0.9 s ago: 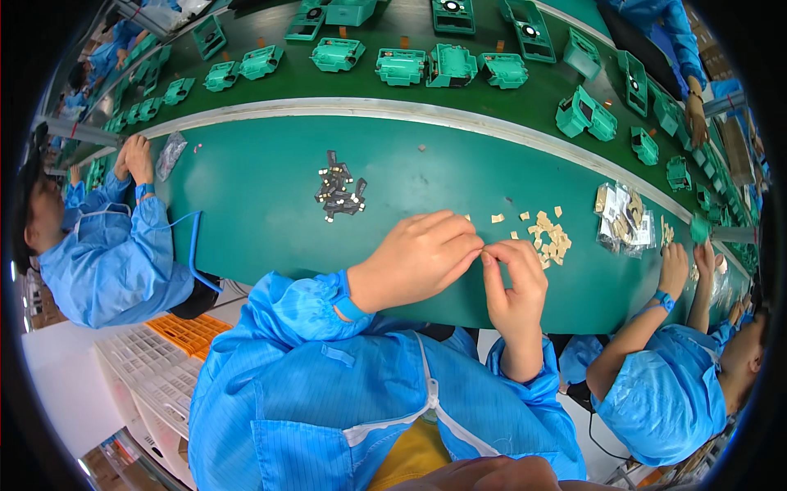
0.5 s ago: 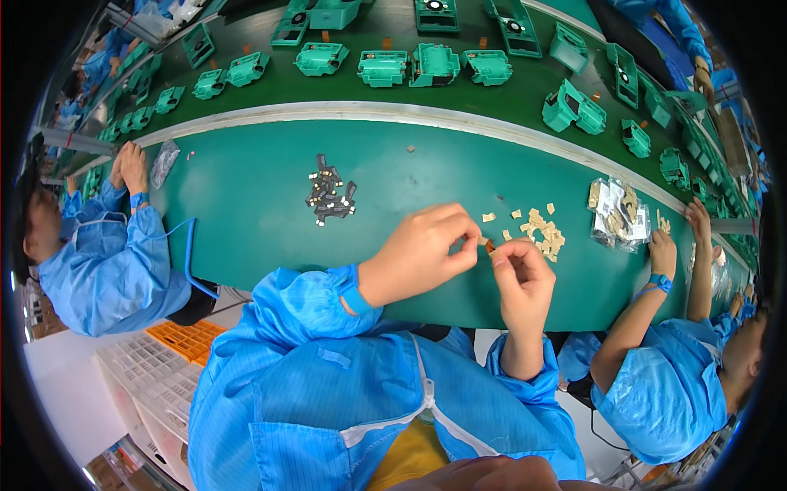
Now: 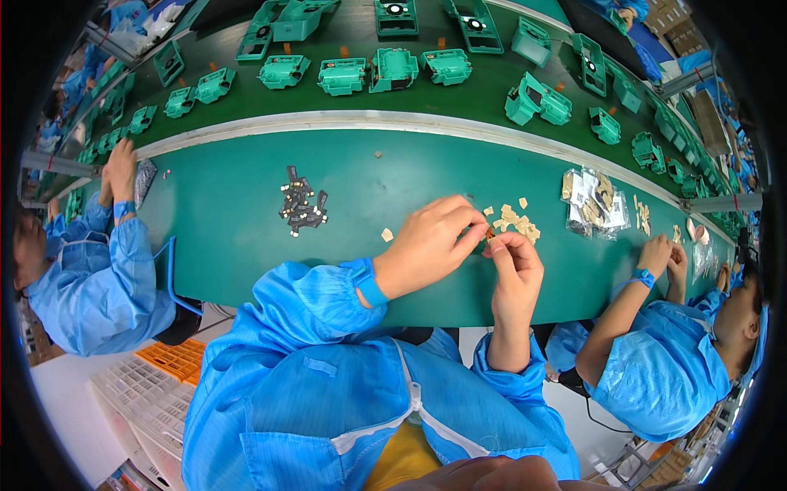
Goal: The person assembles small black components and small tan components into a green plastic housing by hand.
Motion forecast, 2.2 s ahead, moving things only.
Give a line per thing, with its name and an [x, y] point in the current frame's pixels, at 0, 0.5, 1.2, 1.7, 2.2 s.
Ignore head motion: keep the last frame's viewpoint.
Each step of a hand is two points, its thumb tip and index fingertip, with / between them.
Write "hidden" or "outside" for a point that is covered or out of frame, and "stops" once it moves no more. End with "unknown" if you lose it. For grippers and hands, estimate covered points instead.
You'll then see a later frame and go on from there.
left hand: [481, 230]/[476, 224] [472, 222]/[477, 213] [485, 226]/[487, 227] [490, 234]/[491, 236] [494, 238]/[498, 236]
right hand: [497, 242]/[493, 239] [504, 235]/[503, 223] [489, 239]/[488, 235] [499, 241]/[493, 233] [502, 241]/[499, 229]

